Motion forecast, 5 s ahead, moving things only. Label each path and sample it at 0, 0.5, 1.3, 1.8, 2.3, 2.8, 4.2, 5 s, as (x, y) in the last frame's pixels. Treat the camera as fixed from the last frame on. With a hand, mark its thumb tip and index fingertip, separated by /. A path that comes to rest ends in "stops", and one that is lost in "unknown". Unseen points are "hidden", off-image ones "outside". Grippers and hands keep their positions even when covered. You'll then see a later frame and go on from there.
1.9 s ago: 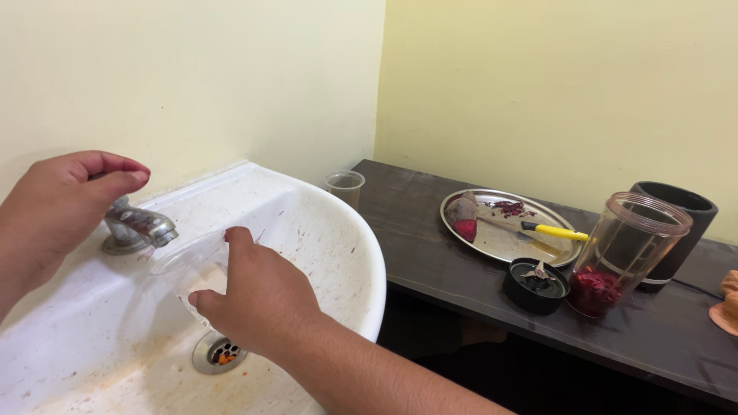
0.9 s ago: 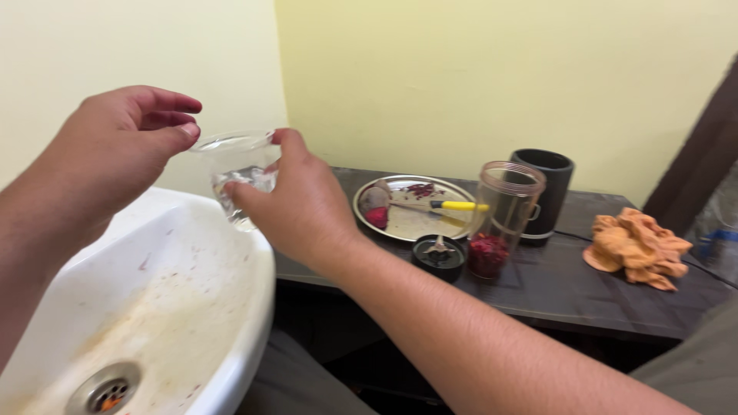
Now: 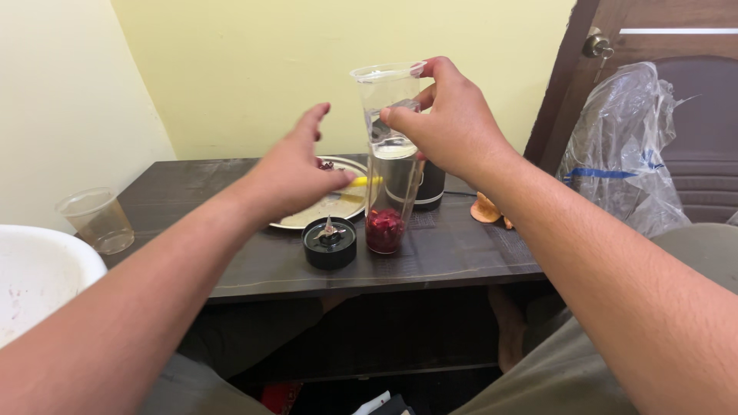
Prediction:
clear plastic cup: (390, 110) (380, 112) (442, 129) (434, 129) (437, 137) (433, 127) (289, 120) (194, 216)
left hand: (352, 178)/(320, 102) (398, 193)/(364, 133) (377, 184)/(352, 126) (377, 186)/(351, 126) (375, 187)/(352, 127) (375, 187)/(352, 127) (312, 110)/(276, 100) (215, 217)/(161, 210)
right hand: (386, 116)/(418, 75) (376, 114)/(409, 71) (442, 144)/(452, 87) (438, 141)/(433, 84) (431, 145)/(446, 96) (438, 144)/(433, 85) (304, 141)/(342, 83) (316, 216)/(330, 189)

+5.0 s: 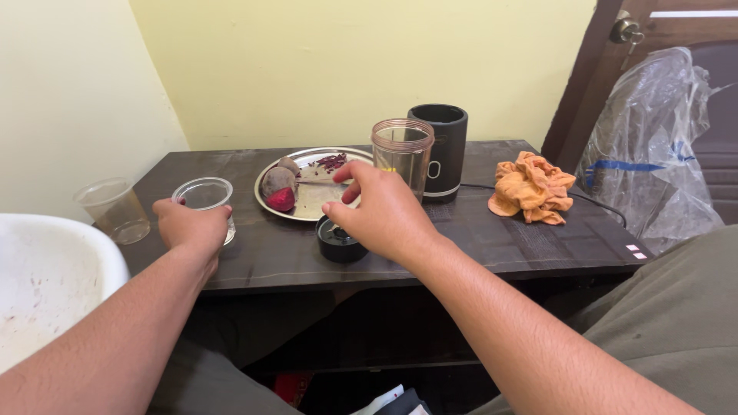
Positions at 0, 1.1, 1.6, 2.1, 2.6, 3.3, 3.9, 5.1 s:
clear blender jar with beetroot: (401, 167) (401, 167) (401, 167) (408, 176) (383, 198) stops
black blender blade lid: (339, 240) (344, 226) (335, 145) (361, 119) (387, 113) (373, 120) (388, 129) (378, 131)
left hand: (228, 209)/(176, 202) (326, 239)/(308, 215) (318, 111)/(336, 132) (387, 122)/(330, 95) (397, 144)/(366, 101) (378, 144)/(373, 118) (388, 147)/(383, 137) (367, 149)/(302, 102)
right hand: (328, 208)/(341, 181) (354, 250)/(361, 236) (356, 162)/(367, 154) (380, 187)/(429, 140) (356, 211)/(394, 155) (367, 209)/(398, 156) stops

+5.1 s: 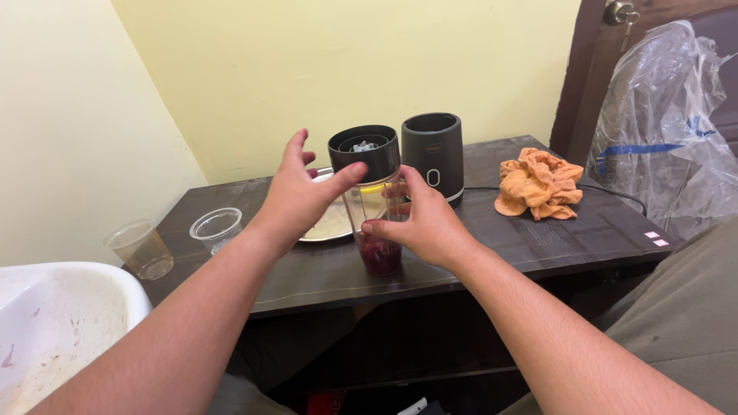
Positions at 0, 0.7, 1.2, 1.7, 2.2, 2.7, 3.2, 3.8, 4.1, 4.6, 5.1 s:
black blender blade lid: (364, 153) (362, 157) (360, 155) (355, 158) (361, 154) (361, 153) (366, 151) (362, 150) (345, 148) stops
left hand: (362, 168)/(299, 128) (384, 163)/(324, 127) (319, 151)/(325, 160) (341, 154)/(305, 150) (379, 145)/(335, 126) (361, 155)/(300, 133) (383, 160)/(359, 149) (365, 156)/(345, 138) (355, 153)/(326, 137) stops
right hand: (365, 229)/(399, 168) (363, 231)/(393, 170) (360, 230)/(391, 170) (358, 232)/(392, 170) (358, 230)/(395, 170) (366, 227)/(392, 170) (370, 226)/(398, 168) (379, 224)/(391, 171) (427, 173)/(445, 122) (441, 152)/(445, 129) (440, 162)/(443, 149)

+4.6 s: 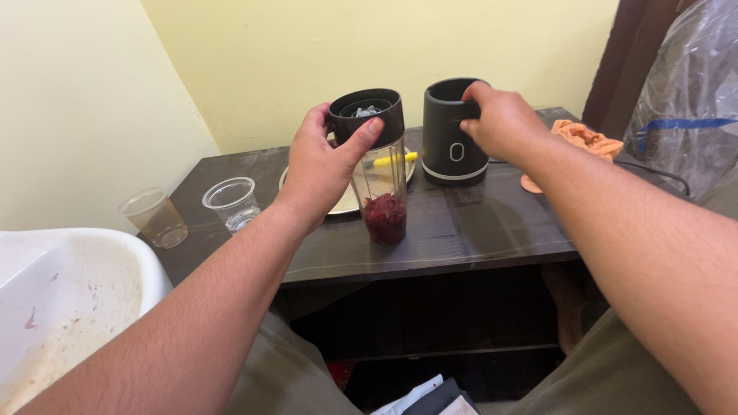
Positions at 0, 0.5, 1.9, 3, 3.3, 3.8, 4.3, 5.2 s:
clear blender jar with beetroot: (381, 189) (377, 187) (375, 193) (413, 64) (415, 66) (457, 66) (473, 34) (432, 67)
black blender blade lid: (367, 118) (365, 116) (366, 124) outside outside (364, 99) (417, 133) (434, 153)
black blender motor base: (455, 131) (453, 145) (440, 179) (442, 182) (442, 182) (442, 182) (442, 182) (436, 197)
left hand: (376, 123)/(345, 105) (373, 122)/(345, 104) (396, 135)/(323, 116) outside outside (334, 57)/(371, 81) (373, 108)/(449, 138) (433, 213)/(397, 184)
right hand: (462, 125)/(468, 99) (461, 135)/(465, 121) (424, 189)/(471, 134) (386, 117)/(421, 54) (408, 117)/(419, 57) (487, 23)/(534, 18) (458, 54)/outside (428, 92)/(448, 21)

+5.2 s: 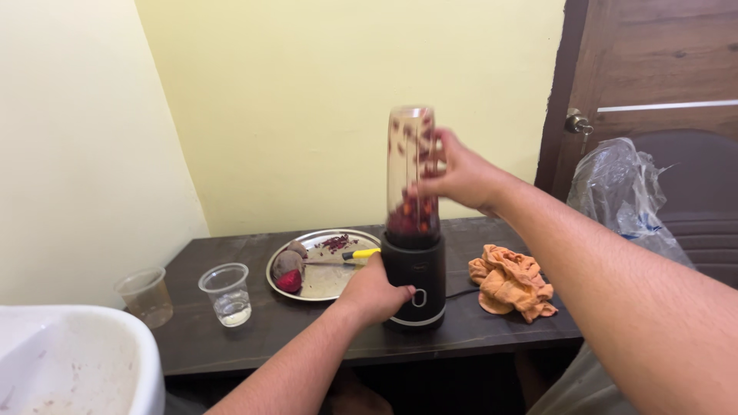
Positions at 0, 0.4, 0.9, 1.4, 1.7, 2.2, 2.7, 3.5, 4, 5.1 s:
clear blender jar with beetroot: (413, 171) (415, 187) (410, 183) (410, 182) (408, 184) (405, 179) stops
left hand: (412, 290)/(380, 262) (426, 254)/(392, 222) (422, 258)/(391, 228) (427, 261)/(382, 222) (430, 260)/(386, 227) (427, 257)/(385, 227) (427, 256)/(387, 226) (430, 210)/(384, 195) (429, 219)/(388, 201) (432, 222)/(394, 205)
right hand: (409, 191)/(426, 137) (409, 240)/(421, 196) (405, 239)/(415, 207) (391, 241)/(435, 205) (402, 215)/(422, 175) (392, 214)/(416, 187) (388, 214)/(423, 182) (414, 296)/(444, 247) stops

